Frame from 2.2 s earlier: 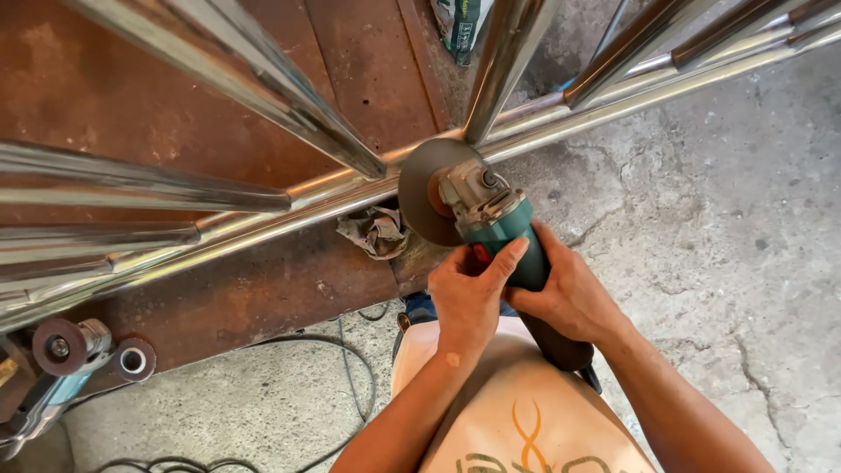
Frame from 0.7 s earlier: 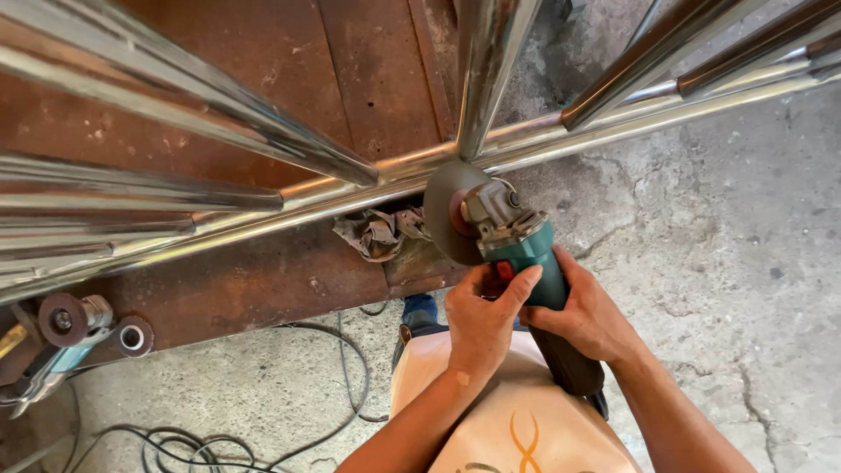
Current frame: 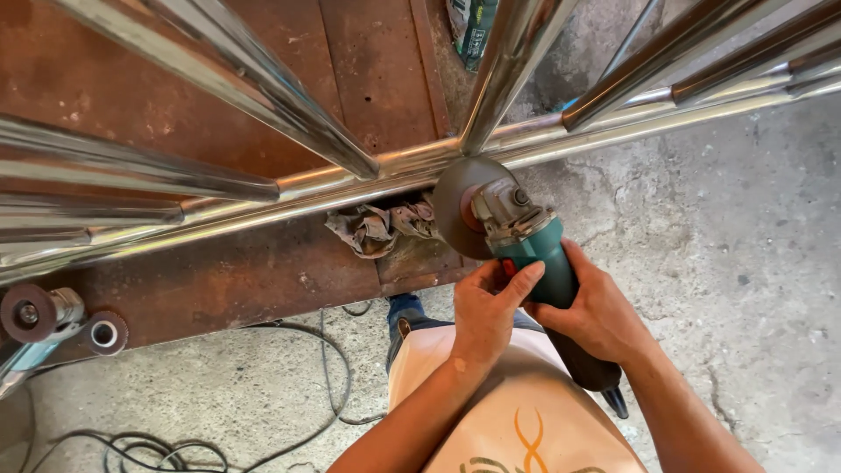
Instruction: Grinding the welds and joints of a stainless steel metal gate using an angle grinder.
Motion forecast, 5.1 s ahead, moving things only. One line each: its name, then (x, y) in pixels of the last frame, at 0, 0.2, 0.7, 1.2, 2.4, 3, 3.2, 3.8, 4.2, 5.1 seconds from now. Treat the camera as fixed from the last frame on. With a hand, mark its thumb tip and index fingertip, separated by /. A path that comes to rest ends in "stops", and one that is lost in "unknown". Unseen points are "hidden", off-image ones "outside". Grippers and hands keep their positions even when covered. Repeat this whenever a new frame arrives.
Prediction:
teal angle grinder with thin dark disc: (534, 252) (534, 252) (538, 256) (537, 250) (545, 250) (536, 246) (529, 246) (531, 249) (480, 253) (475, 251)
left hand: (548, 262)/(529, 275) (540, 266)/(529, 282) (540, 271)/(528, 286) (536, 262)/(534, 272) (537, 273)/(554, 265) (535, 270)/(541, 268) (538, 256)/(530, 273) (542, 260)/(525, 275) (496, 255)/(485, 271) (496, 273)/(479, 267)
right hand: (524, 312)/(538, 248) (534, 317)/(548, 246) (533, 324)/(551, 248) (530, 316)/(551, 240) (560, 315)/(571, 226) (548, 312)/(559, 239) (529, 313)/(546, 238) (530, 308)/(539, 239) (486, 313)/(499, 236) (461, 304)/(475, 271)

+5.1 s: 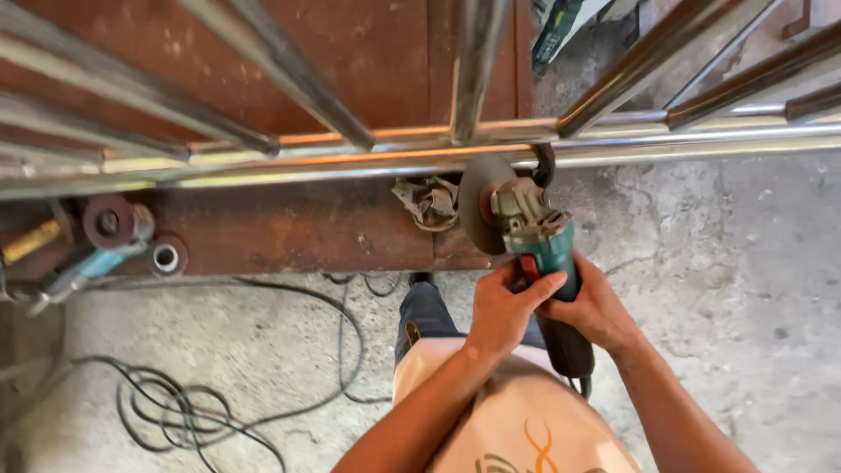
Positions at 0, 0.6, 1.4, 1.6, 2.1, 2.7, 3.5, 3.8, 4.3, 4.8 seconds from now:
teal angle grinder with thin dark disc: (544, 255) (556, 290) (575, 252) (586, 252) (587, 253) (574, 254) (574, 257) (580, 258) (597, 267) (620, 266)
left hand: (565, 278)/(546, 272) (517, 383)/(514, 354) (574, 268)/(552, 227) (583, 269)/(561, 223) (582, 270)/(559, 222) (566, 271)/(547, 224) (566, 281)/(548, 233) (576, 281)/(558, 234) (593, 285)/(577, 247) (610, 272)/(609, 241)
right hand: (522, 306)/(538, 276) (519, 303)/(534, 289) (583, 229)/(578, 247) (599, 228)/(593, 247) (606, 229)/(594, 246) (587, 232)/(573, 244) (591, 242)/(567, 250) (595, 246)/(570, 247) (597, 246)/(593, 258) (604, 243)/(607, 256)

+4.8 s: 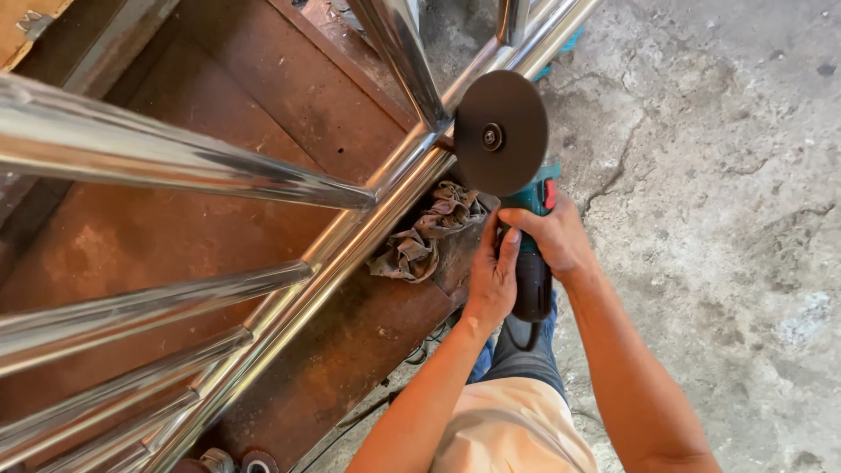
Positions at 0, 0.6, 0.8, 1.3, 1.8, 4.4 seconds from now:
teal angle grinder with thin dark disc: (523, 214) (492, 233) (486, 232) (483, 242) (470, 262) (464, 336)
left hand: (515, 229)/(503, 199) (494, 258)/(480, 226) (488, 258)/(477, 227) (487, 269)/(474, 238) (474, 291)/(466, 262) unknown
right hand: (490, 213)/(509, 214) (451, 256)/(476, 249) (441, 255)/(470, 245) (451, 264)/(473, 254) (426, 288)/(454, 279) (511, 339)/(490, 308)

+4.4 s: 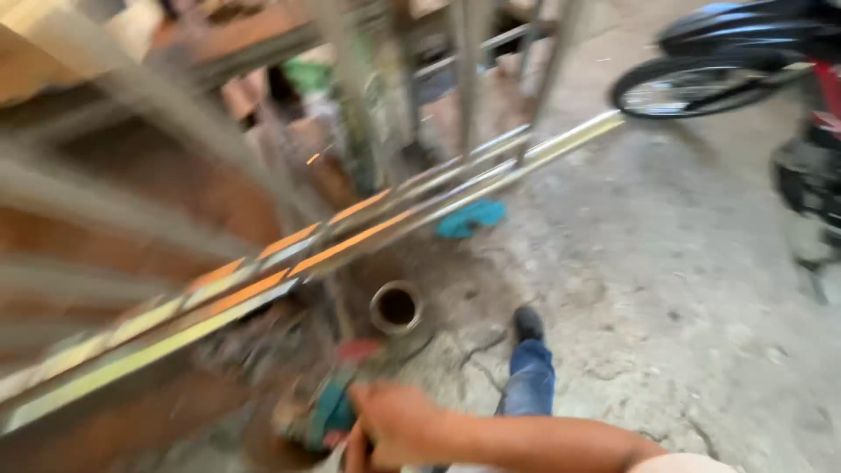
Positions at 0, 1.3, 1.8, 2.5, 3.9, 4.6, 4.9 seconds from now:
teal angle grinder with thin dark disc: (330, 414) (281, 360) (263, 362) (266, 360) (281, 351) (273, 346) (263, 347)
right hand: (368, 439)/(367, 400) (276, 413)/(304, 339) (256, 414)/(280, 336) (255, 415)/(278, 337) (285, 404)/(287, 324) (286, 396)/(276, 317) (284, 394)/(267, 316)

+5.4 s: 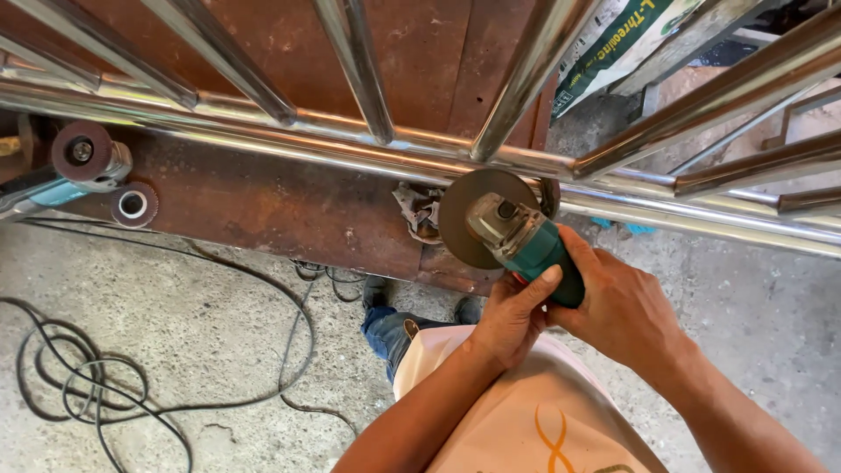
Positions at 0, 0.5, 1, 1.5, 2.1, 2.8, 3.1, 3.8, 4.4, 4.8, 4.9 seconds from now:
teal angle grinder with thin dark disc: (537, 251) (546, 244) (550, 246) (562, 238) (573, 233) (575, 241) (558, 249) (554, 261) (564, 256) (571, 250) (569, 248)
left hand: (556, 265)/(561, 262) (556, 271)/(571, 259) (563, 273)/(578, 260) (575, 264)/(596, 254) (586, 262)/(604, 250) (584, 271)/(602, 263) (571, 270)/(570, 276) (578, 267)/(559, 278) (601, 271)/(558, 284) (573, 270)/(566, 287) (570, 268)/(569, 290)
right hand: (546, 309)/(562, 226) (556, 314)/(569, 213) (565, 315)/(574, 216) (586, 304)/(590, 204) (601, 299)/(605, 201) (586, 312)/(603, 212) (547, 318)/(577, 232) (538, 317)/(568, 243) (536, 297)/(551, 269) (542, 289)/(552, 270) (541, 287)/(550, 268)

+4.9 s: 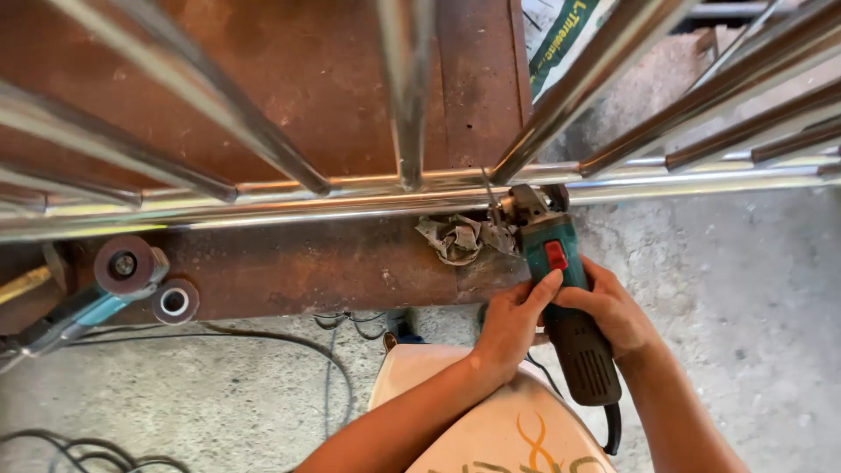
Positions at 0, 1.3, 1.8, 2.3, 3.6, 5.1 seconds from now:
teal angle grinder with thin dark disc: (555, 256) (555, 245) (552, 253) (555, 262) (546, 260) (538, 246)
left hand: (559, 274)/(560, 294) (551, 254)/(565, 272) (544, 269)/(558, 276) (543, 277)/(558, 276) (546, 277)/(553, 276) (544, 263)/(559, 277)
right hand: (537, 298)/(541, 279) (538, 292)/(537, 269) (535, 305)/(536, 265) (546, 306)/(551, 264) (543, 309)/(556, 246) (562, 306)/(559, 223)

